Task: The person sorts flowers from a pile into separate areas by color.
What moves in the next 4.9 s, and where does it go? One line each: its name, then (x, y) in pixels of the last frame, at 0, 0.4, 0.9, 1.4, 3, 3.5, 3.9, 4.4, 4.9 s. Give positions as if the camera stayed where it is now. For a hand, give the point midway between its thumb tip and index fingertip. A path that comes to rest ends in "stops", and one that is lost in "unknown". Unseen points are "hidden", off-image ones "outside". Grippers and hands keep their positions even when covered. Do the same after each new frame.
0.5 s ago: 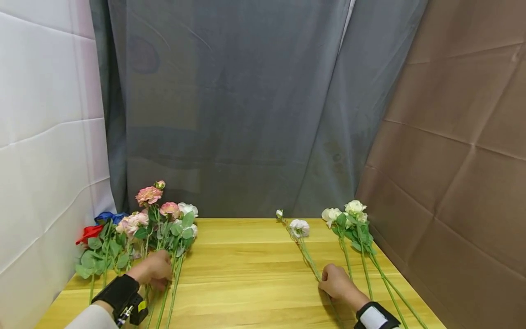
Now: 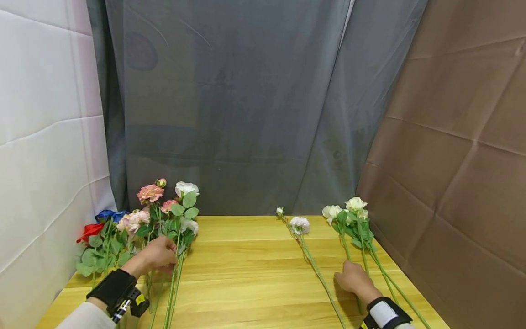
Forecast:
white rose: (178, 243) (192, 238) (220, 231) (251, 231) (321, 238) (323, 254) (325, 260) stops
left hand: (179, 260) (196, 252) (225, 247) (256, 247) (170, 255) (164, 264) unknown

